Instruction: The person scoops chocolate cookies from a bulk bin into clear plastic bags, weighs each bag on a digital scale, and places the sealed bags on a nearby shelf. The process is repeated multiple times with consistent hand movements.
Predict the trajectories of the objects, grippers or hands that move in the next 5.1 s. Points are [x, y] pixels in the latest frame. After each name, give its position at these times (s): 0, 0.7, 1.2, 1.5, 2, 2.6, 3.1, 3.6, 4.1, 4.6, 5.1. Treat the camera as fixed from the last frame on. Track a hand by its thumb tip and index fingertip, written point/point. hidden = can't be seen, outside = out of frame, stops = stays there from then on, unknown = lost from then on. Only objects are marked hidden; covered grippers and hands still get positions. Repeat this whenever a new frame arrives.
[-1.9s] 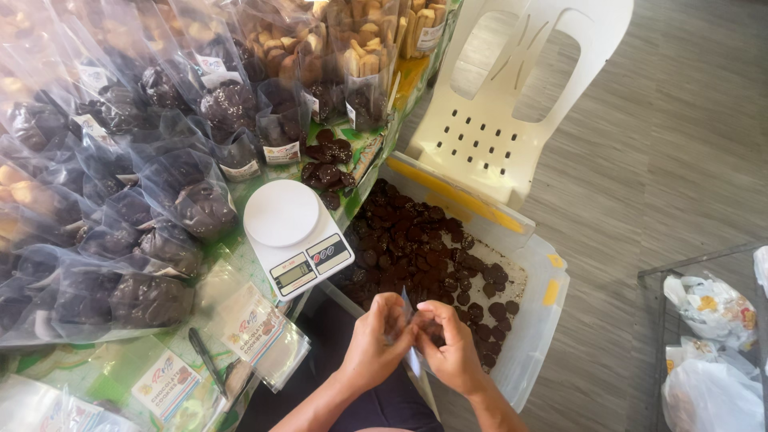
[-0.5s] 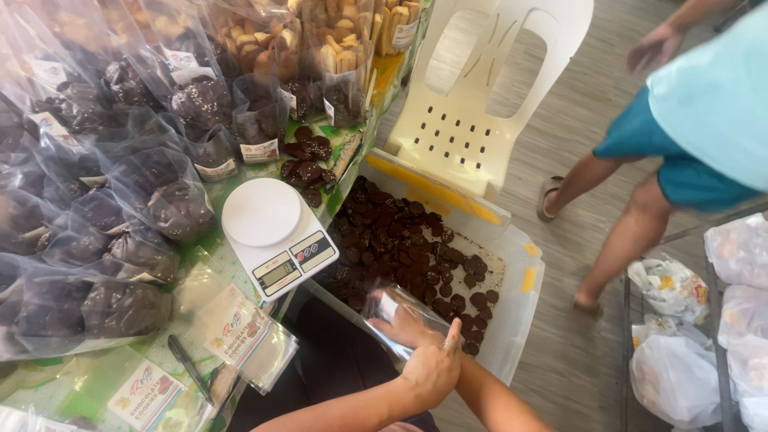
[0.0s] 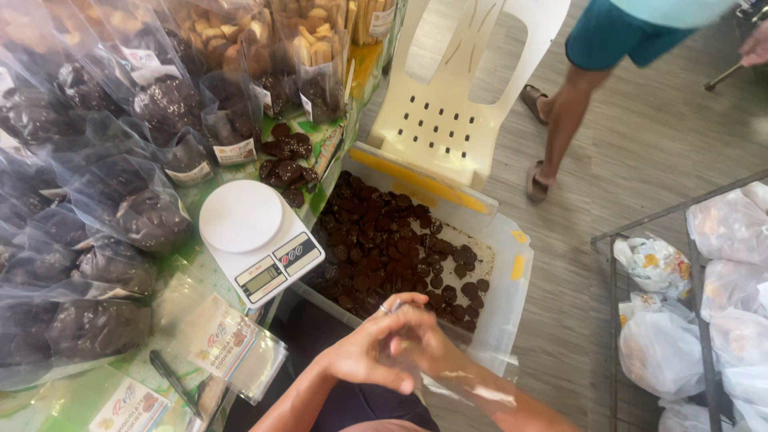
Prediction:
clear plastic cookie bag with label: [442, 358] [432, 368] [418, 355] [427, 342] [423, 323] [407, 274] [390, 270] [393, 268] [393, 255] [392, 259] [386, 264]
handful of chocolate cookies: hidden hidden hidden hidden hidden hidden hidden [430, 299] [421, 215] [396, 231] hidden
left hand: [397, 377]/[425, 312] [412, 342]/[409, 298] [409, 331]/[399, 296] [417, 356]/[404, 289] [394, 321]/[397, 282] [361, 265]/[384, 268] [350, 261]/[380, 261] [353, 260]/[384, 259] [351, 256]/[380, 254] [352, 255]/[385, 257] [350, 250]/[384, 249]
right hand: [397, 349]/[389, 338] [386, 344]/[376, 360] [389, 344]/[377, 355] [397, 327]/[388, 329] [420, 314]/[389, 307] [426, 318]/[468, 313] [394, 320]/[400, 292] [416, 311]/[425, 288] [416, 220]/[412, 192] [381, 246]/[392, 220] [391, 238]/[384, 229]

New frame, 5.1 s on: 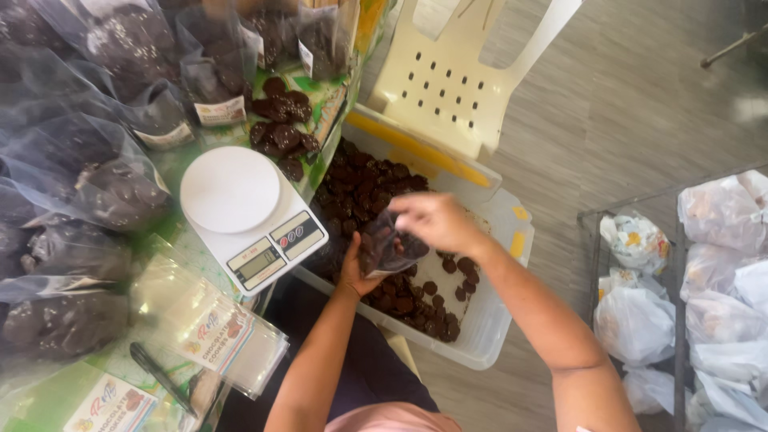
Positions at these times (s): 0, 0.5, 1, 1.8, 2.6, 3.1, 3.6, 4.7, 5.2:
clear plastic cookie bag with label: [391, 245] [382, 240] [390, 253] [395, 249] [393, 231] [398, 231] [413, 265] [443, 292] [440, 285]
handful of chocolate cookies: hidden hidden hidden hidden [463, 197] [395, 237] hidden hidden hidden
left hand: [353, 228]/[388, 228] [345, 232]/[382, 225] [353, 240]/[385, 232] [356, 242]/[390, 236] [348, 232]/[378, 226] [355, 229]/[384, 223] [367, 249]/[403, 244] [393, 254]/[430, 252] [396, 258]/[422, 250]
right hand: [406, 221]/[398, 209] [431, 223]/[458, 213] [392, 265]/[394, 238] [391, 296]/[395, 276] [450, 187]/[460, 169] [437, 202]/[437, 196] [437, 266]/[424, 255] [465, 293]/[424, 280] [444, 283]/[451, 279]

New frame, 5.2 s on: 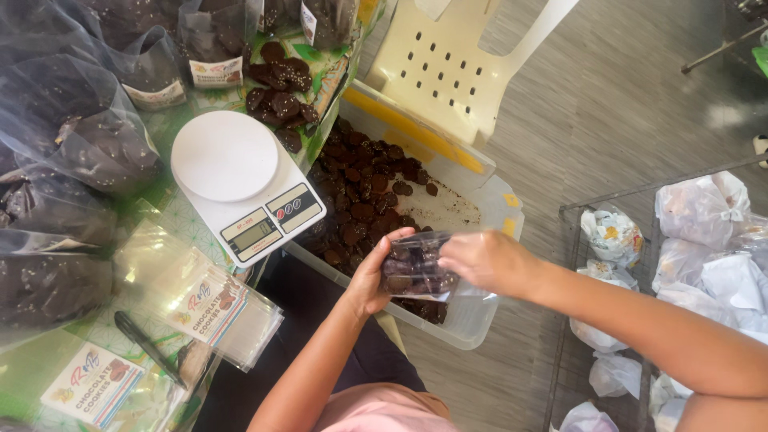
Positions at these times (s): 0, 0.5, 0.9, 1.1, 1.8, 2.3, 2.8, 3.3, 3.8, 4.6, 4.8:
clear plastic cookie bag with label: [432, 265] [450, 271] [447, 271] [447, 269] [437, 264] [435, 271] [435, 248] [438, 247] [442, 252] stops
left hand: [388, 237]/[414, 231] [399, 243]/[417, 234] [396, 245]/[416, 237] [394, 244]/[416, 237] [385, 238]/[414, 236] [397, 237]/[425, 234] [380, 222]/[410, 211] [381, 228]/[411, 213] [389, 226]/[419, 217] [392, 225]/[425, 225] [389, 225]/[426, 230]
right hand: [438, 263]/[444, 259] [422, 289]/[428, 283] [420, 292]/[426, 294] [437, 281]/[436, 274] [438, 279]/[437, 270] [447, 264]/[427, 249] [449, 254]/[457, 244] [451, 227]/[459, 222] [465, 250]/[473, 245] [453, 262]/[451, 255] [447, 255]/[438, 252]

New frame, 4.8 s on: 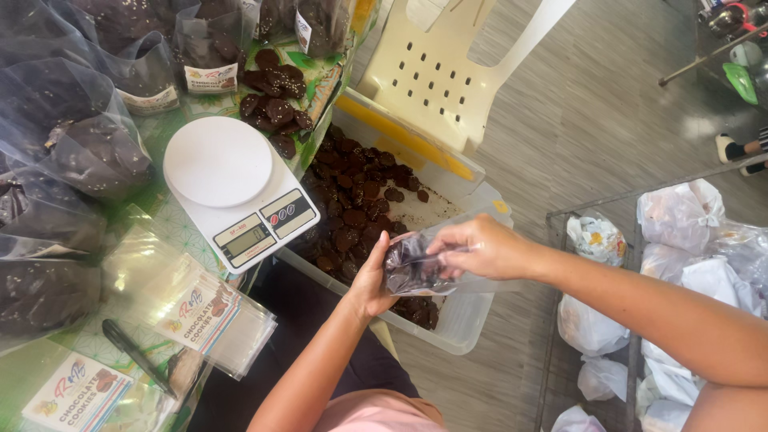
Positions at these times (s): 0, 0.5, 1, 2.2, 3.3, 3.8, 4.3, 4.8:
clear plastic cookie bag with label: [432, 260] [433, 265] [426, 268] [436, 281] [398, 260] [369, 245] [371, 245] [378, 233]
left hand: [382, 231]/[418, 235] [387, 233]/[418, 235] [391, 237]/[416, 234] [395, 241]/[424, 241] [366, 232]/[407, 244] [341, 228]/[370, 227] [338, 225]/[365, 223] [334, 224]/[363, 222]
right hand: [440, 260]/[431, 257] [433, 278]/[428, 267] [448, 299]/[440, 283] [432, 306]/[435, 297] [439, 278]/[441, 262] [378, 280]/[412, 262] [372, 291]/[376, 266] [420, 246]/[420, 225]

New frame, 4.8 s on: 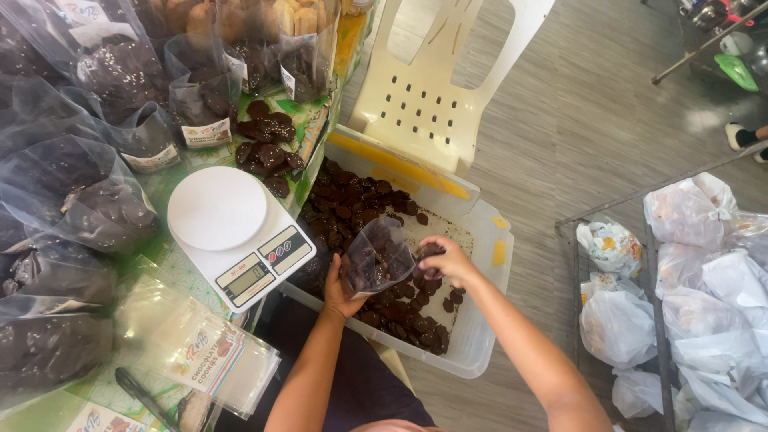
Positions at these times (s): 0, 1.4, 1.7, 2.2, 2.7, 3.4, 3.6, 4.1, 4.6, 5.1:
clear plastic cookie bag with label: [378, 258] [416, 282] [419, 283] [427, 281] [428, 289] [422, 278] [421, 280] stops
left hand: [334, 253]/[363, 249] [366, 261]/[394, 247] [362, 273]/[389, 248] [368, 278]/[395, 248] [375, 264]/[405, 254] [372, 260]/[400, 253] [371, 261]/[400, 254] [369, 260]/[398, 252] [381, 261]/[412, 258] [384, 265]/[408, 257]
right hand: [421, 266]/[419, 246] [444, 270]/[439, 260] [452, 284]/[436, 276] [430, 264]/[443, 264] [428, 294]/[411, 271] [437, 275]/[423, 263] [431, 273]/[426, 270] [424, 273]/[434, 277] [440, 270]/[419, 249] [424, 301]/[427, 275]

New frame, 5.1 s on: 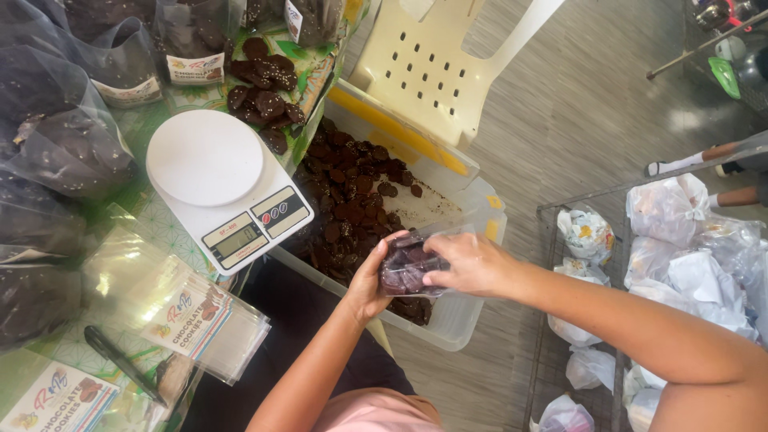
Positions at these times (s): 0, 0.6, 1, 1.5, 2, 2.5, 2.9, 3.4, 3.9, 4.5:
clear plastic cookie bag with label: [422, 263] [423, 261] [422, 260] [414, 265] [416, 274] [415, 277] [413, 283] [412, 272] [404, 266] [364, 243]
left hand: [384, 238]/[408, 232] [383, 237]/[405, 229] [381, 234]/[407, 231] [381, 235]/[415, 242] [384, 237]/[416, 242] [383, 244]/[417, 244] [391, 244]/[422, 257] [383, 238]/[418, 249] [365, 235]/[407, 247] [331, 221]/[359, 218]
right hand: [424, 280]/[428, 253] [437, 291]/[428, 260] [426, 280]/[430, 250] [442, 258]/[426, 231] [435, 277]/[431, 264] [426, 274]/[430, 261] [438, 306]/[437, 296] [417, 279]/[424, 285] [440, 257]/[437, 255] [333, 284]/[336, 258]

